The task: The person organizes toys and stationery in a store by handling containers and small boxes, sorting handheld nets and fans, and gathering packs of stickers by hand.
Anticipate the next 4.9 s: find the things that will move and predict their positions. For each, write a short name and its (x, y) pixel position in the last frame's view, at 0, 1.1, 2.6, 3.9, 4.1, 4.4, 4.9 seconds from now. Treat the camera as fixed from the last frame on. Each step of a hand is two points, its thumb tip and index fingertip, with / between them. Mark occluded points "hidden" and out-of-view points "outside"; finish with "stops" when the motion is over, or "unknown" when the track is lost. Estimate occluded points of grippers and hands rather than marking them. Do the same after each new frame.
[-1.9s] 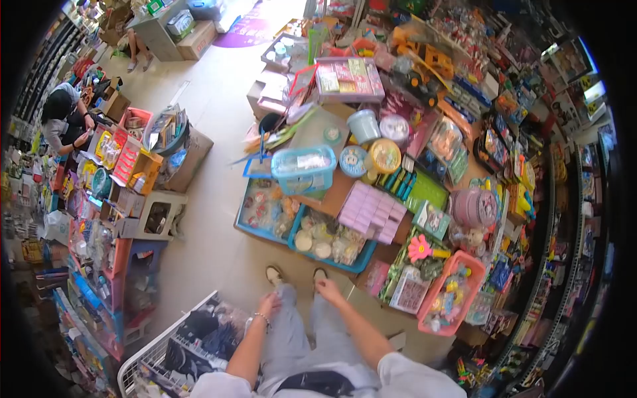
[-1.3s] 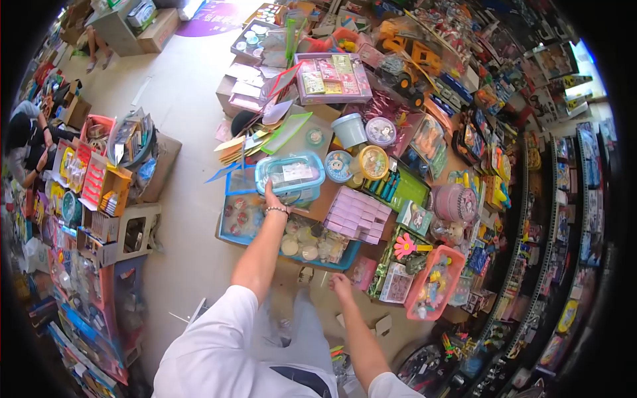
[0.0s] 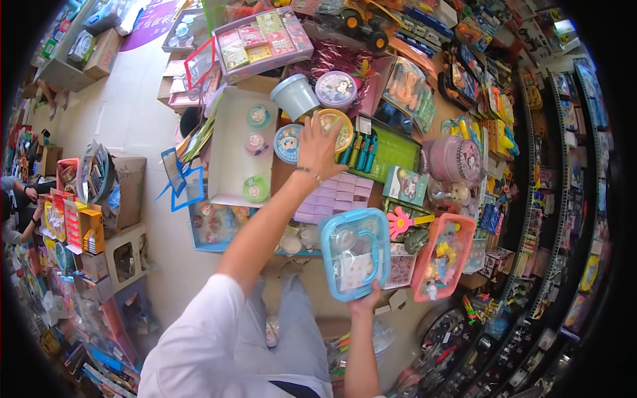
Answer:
clear plastic case with blue rim and handle: (355, 254) (355, 238) (295, 254) (311, 265) (315, 266) (321, 267) (324, 235)
yellow round tub: (331, 130) (258, 232) (221, 217) (229, 166) stops
blue round tub with cartoon lid: (291, 143) (291, 143) (291, 143) (296, 141) (298, 140) (294, 140) (241, 194)
left hand: (343, 165)/(340, 118) (270, 247)/(243, 216) (233, 226)/(215, 202) (297, 164)/(297, 132) (299, 158)/(301, 124) (297, 158)/(285, 122) (253, 210)/(221, 177)
right hand: (376, 281)/(365, 265) (373, 262)/(363, 251) (310, 275)/(303, 267) (333, 281)/(326, 276) (337, 282)/(330, 278) (343, 282)/(335, 277) (348, 254)/(336, 245)

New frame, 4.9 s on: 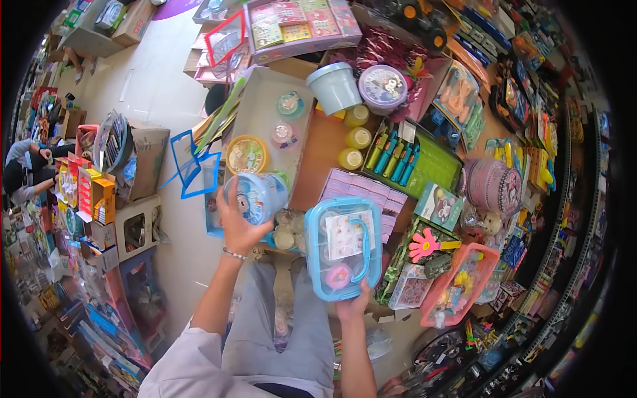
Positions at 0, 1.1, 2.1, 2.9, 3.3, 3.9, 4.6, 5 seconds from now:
clear plastic case with blue rim and handle: (343, 249) (339, 267) (342, 264) (344, 274) (356, 287) (361, 284) (347, 283) (349, 280)
blue round tub with cartoon lid: (256, 198) (256, 115) (255, 125) stops
blue round tub with cartoon lid: (334, 88) (334, 88) (219, 159) (230, 162) stops
purple round tub with cartoon lid: (383, 88) (383, 88) (383, 88) (383, 88) (387, 88) (262, 82) (246, 92) (256, 105)
left hand: (268, 216)/(234, 176) (268, 138)/(257, 96) (243, 182)/(247, 166) (298, 181)/(282, 150) (407, 99)/(368, 58) (279, 107)/(265, 55) (263, 101)/(255, 67) (267, 127)/(270, 89)
right hand: (364, 279)/(354, 264) (354, 297)/(345, 281) (359, 294)/(348, 279) (359, 304)/(350, 289) (367, 318)/(361, 302) (371, 315)/(363, 299) (360, 313)/(351, 297) (361, 311)/(354, 295)

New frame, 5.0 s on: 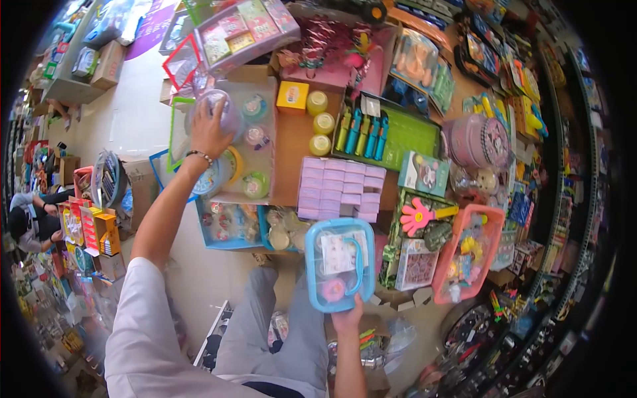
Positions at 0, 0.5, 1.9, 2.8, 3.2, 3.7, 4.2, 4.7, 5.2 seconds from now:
clear plastic case with blue rim and handle: (340, 264) (312, 193) (266, 283) (264, 272) (268, 265) (256, 267) (259, 269) (257, 265) (289, 113)
small yellow bottle: (320, 145) hidden (303, 142) (285, 198) stops
small yellow bottle: (323, 123) (323, 123) (323, 123) (316, 125) (283, 164) (288, 177) stops
small yellow bottle: (317, 101) (317, 101) (317, 101) (317, 101) (317, 101) (315, 101) (284, 152) (288, 156) (288, 156)
small yellow and orange cartoon box: (293, 97) (293, 97) (293, 97) (293, 97) (293, 97) (293, 97) (293, 97) (289, 99) (388, 150)
left hand: (230, 131)/(223, 96) (271, 181)/(266, 159) (248, 308)/(242, 276) (243, 298)/(240, 269) (246, 292)/(244, 265) (237, 296)/(237, 273) (238, 296)/(235, 267) (237, 293)/(235, 265) (270, 124)/(255, 98)
right hand: (358, 293)/(349, 279) (335, 228)/(324, 213) (307, 146)/(315, 135) (317, 126)/(321, 113) (284, 171)/(281, 157) (309, 105)/(309, 91) (283, 160)/(281, 145) (292, 113)/(288, 80) (377, 173)/(416, 140)

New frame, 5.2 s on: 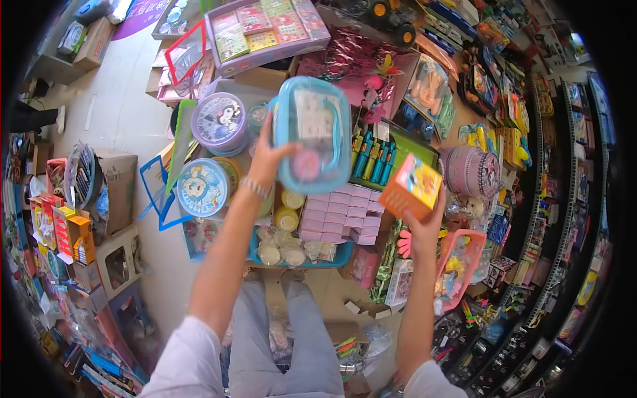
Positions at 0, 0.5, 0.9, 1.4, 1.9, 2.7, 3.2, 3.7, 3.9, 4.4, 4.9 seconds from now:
clear plastic case with blue rim and handle: (312, 134) (323, 131) (325, 130) (327, 136) stops
blue round tub with cartoon lid: (229, 149) (229, 149) (229, 149) (229, 149) (229, 149) (229, 149) (229, 149) (230, 132) (231, 129) (334, 63) (370, 69)
blue round tub with cartoon lid: (204, 187) (204, 187) (204, 187) (204, 187) (204, 187) (237, 171) (337, 135) (328, 145) stops
purple round tub with cartoon lid: (221, 121) (221, 121) (221, 121) (221, 113) (343, 87) (349, 96) stops
small yellow and orange cartoon box: (411, 188) (388, 254) (359, 248) (353, 263) (366, 277) (361, 277) (356, 285) (359, 282) (351, 285) (353, 289) (363, 292)
left hand: (294, 147)/(273, 111) (306, 136)/(295, 117) (311, 149)/(289, 127) (237, 138)/(223, 90) (351, 116)/(360, 69) (258, 198)/(257, 133) (354, 154)/(329, 113) (239, 138)/(218, 105) (242, 148)/(227, 104) (312, 93)/(334, 25) (358, 95)/(376, 50)
right hand: (403, 213)/(439, 182) (382, 275)/(410, 249) (354, 272)/(384, 238) (349, 286)/(379, 252) (358, 301)/(390, 269) (356, 299)/(384, 267) (349, 306)/(378, 275) (353, 303)/(381, 273) (346, 306)/(374, 274) (346, 310)/(373, 279) (355, 310)/(382, 283)

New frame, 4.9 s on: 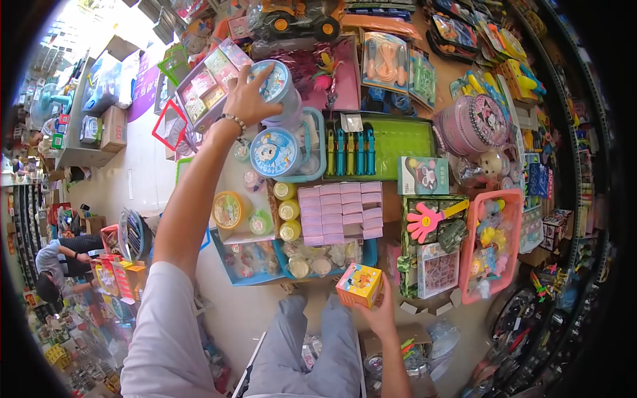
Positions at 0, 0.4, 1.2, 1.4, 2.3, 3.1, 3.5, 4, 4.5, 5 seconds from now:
yellow round tub: (230, 210) (230, 210) (230, 210) (230, 210) (230, 210) (224, 210) (219, 205) (273, 125) (267, 131) (267, 131)
blue round tub with cartoon lid: (272, 84) (269, 78) (273, 78) (264, 100) (313, 140) stops
small yellow and orange cartoon box: (359, 286) (366, 283) (347, 284) (354, 285) (367, 275) (344, 279) (335, 285) (364, 291) (370, 294) (335, 291)
left hand: (275, 108)/(272, 65) (247, 137)/(229, 98) (283, 96)/(271, 63) (273, 120)/(266, 88) (320, 164)/(314, 129) (240, 222)/(214, 197) (231, 220)/(219, 187) (277, 149)/(270, 97) (249, 176)/(229, 148) (333, 292)/(328, 271)
right hand: (356, 306)/(383, 274) (362, 304)/(389, 272) (346, 305)/(371, 271) (352, 305)/(378, 273) (363, 295)/(390, 265) (346, 298)/(364, 264) (334, 305)/(357, 272) (361, 309)/(387, 279) (367, 310)/(393, 283) (344, 307)/(345, 276)

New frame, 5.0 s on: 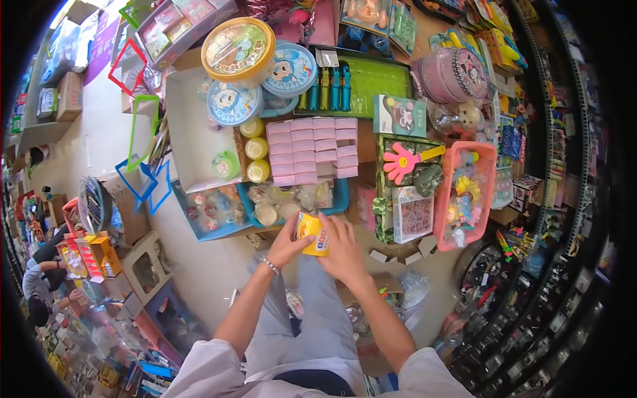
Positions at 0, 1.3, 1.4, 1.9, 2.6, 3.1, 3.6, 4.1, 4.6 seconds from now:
small yellow and orange cartoon box: (314, 234) (370, 191) (371, 190) (371, 187) (375, 191) (385, 221) (379, 184) (374, 146) (366, 140)
left hand: (312, 235)/(303, 213) (365, 193)/(358, 188) (365, 193)/(360, 188) (365, 188)/(362, 182) (379, 209)/(360, 189) (325, 233)/(322, 211) (352, 192)/(351, 182) (379, 168)/(362, 145) (359, 176)/(360, 165)
right hand: (325, 251)/(326, 215) (388, 204)/(391, 194) (387, 205)/(393, 194) (385, 205)/(393, 188) (373, 208)/(387, 185) (375, 239)/(398, 204) (380, 198)/(396, 168) (386, 153)/(389, 131) (376, 144)/(373, 124)

